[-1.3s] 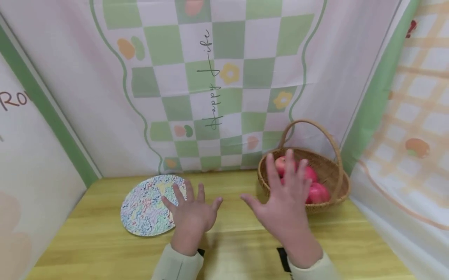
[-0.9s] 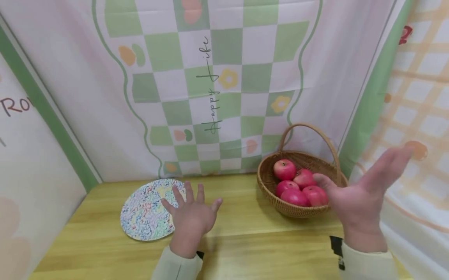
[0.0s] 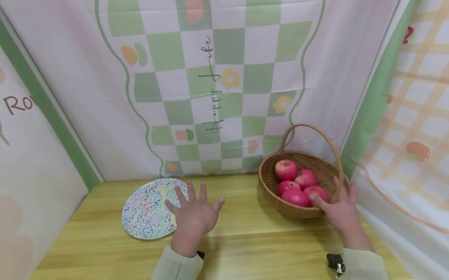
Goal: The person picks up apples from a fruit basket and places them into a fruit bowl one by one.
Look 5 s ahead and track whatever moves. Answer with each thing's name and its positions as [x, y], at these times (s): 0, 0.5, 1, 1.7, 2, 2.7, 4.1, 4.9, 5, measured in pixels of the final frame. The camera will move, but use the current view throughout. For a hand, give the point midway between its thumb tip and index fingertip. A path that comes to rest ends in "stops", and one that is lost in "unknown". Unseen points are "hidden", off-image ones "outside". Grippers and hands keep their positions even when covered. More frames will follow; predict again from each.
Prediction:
wicker basket with handle: [304, 184] [303, 185] [291, 186] [271, 193] [268, 194] [258, 201] [260, 201] stops
small red apple: [286, 170] [286, 169] [272, 172] [253, 178] [249, 180] [237, 187] [241, 189] stops
large red apple: [295, 198] [295, 201] [285, 206] [271, 214] [268, 216] [261, 224] stops
deep red apple: [288, 188] [288, 189] [277, 193] [261, 200] [258, 202] [251, 206] stops
left hand: [222, 191] [222, 190] [224, 190] [247, 186] [251, 187] [247, 184] [253, 186] [254, 189] [253, 190]
right hand: [335, 186] [335, 194] [323, 194] [304, 197] [299, 198] [288, 202] stops

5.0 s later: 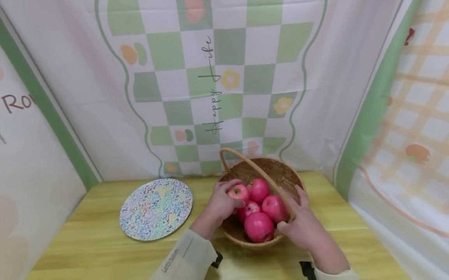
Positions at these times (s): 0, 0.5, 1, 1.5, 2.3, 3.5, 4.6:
small red apple: [239, 194] [237, 197] [233, 196] [215, 192] [145, 182] [143, 188] [142, 189]
left hand: [253, 192] [252, 193] [249, 192] [230, 190] [159, 176] [149, 182] [147, 175]

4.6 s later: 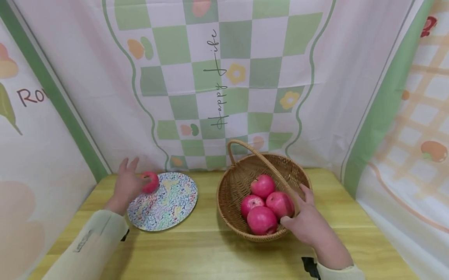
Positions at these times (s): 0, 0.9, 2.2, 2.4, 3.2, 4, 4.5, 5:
large red apple: [262, 220] [262, 220] [262, 222] [261, 222] [248, 200] [254, 201] stops
left hand: [153, 168] [236, 187] [275, 213] [275, 214] [261, 195] [269, 191] [269, 194] [270, 198]

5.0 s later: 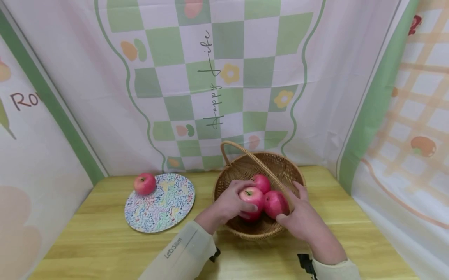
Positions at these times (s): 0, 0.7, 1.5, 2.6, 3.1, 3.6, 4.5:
large red apple: [250, 201] [246, 197] [221, 204] [140, 210] [136, 209] stops
left hand: [267, 196] [262, 193] [237, 198] [157, 202] [151, 202] [150, 206] [144, 201]

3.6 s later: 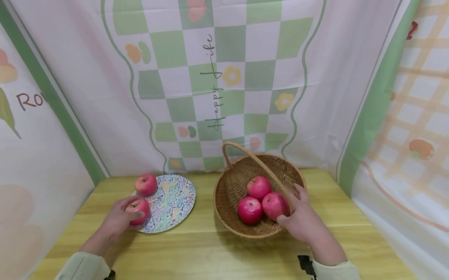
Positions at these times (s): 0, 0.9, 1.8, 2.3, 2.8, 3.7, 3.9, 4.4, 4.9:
left hand: [152, 206] [145, 202] [142, 191] [178, 188] [232, 182] [257, 179] [259, 178] [268, 183] [272, 188]

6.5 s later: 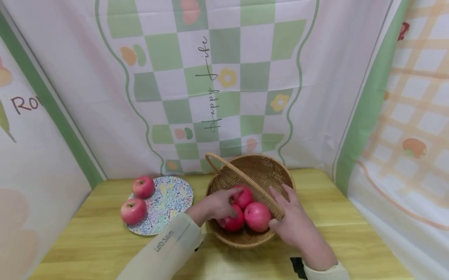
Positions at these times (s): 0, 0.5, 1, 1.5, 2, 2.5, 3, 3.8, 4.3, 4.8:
wicker basket with handle: [251, 201] [250, 201] [250, 201] [251, 201] [252, 199] [255, 199] [261, 199] [271, 196] stops
deep red apple: [232, 218] [229, 218] [228, 220] [231, 218] [230, 210] [230, 206] [229, 200] [204, 188] [179, 188] [175, 184]
left hand: [249, 203] [245, 217] [247, 221] [245, 224] [246, 216] [246, 208] [244, 198] [216, 182] [190, 183] [184, 180]
right hand: [281, 203] [281, 203] [280, 203] [281, 202] [282, 202] [284, 202] [293, 203] [307, 201] stops

